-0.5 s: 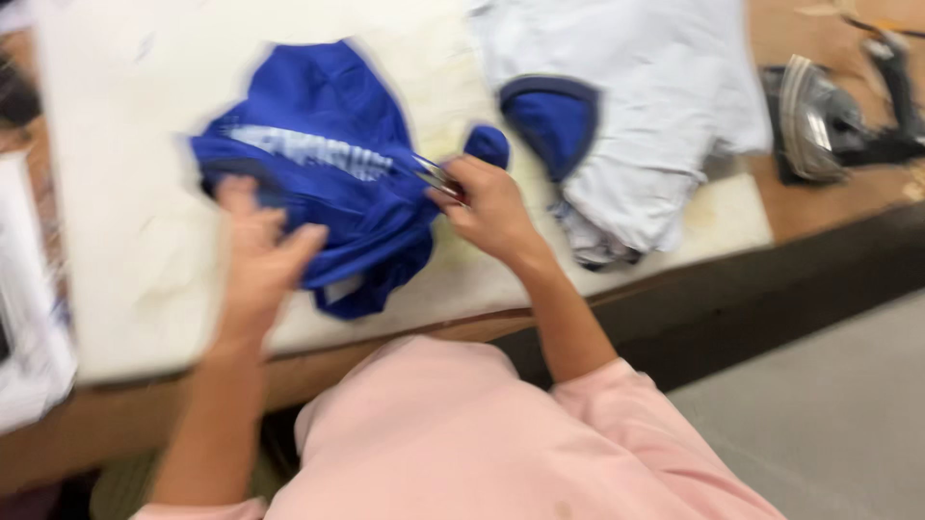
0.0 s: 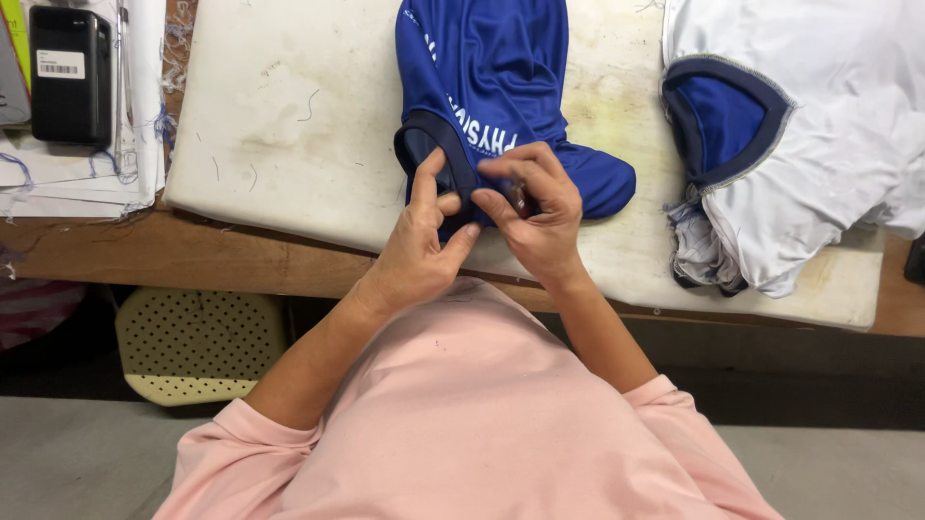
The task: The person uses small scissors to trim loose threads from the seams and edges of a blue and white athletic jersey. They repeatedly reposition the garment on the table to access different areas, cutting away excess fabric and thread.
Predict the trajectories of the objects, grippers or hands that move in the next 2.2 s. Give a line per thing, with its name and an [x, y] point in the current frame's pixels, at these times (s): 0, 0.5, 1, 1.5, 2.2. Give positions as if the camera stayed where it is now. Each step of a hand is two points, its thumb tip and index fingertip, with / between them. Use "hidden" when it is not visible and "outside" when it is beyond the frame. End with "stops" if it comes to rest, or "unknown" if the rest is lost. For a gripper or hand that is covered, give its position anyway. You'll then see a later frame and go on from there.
blue jersey with white lettering: [491, 108] [477, 118] [481, 122] [480, 121] [458, 140]
small thread snips: [517, 195] [531, 157] [505, 208] [501, 211] [577, 193]
left hand: [471, 222]/[442, 144] [467, 212]/[469, 161] [476, 214]/[476, 162] [477, 214]/[477, 159] [383, 199]/[373, 128]
right hand: [478, 195]/[490, 174] [510, 173]/[517, 156] [496, 204]/[508, 199] [492, 212]/[507, 205] [569, 206]/[586, 204]

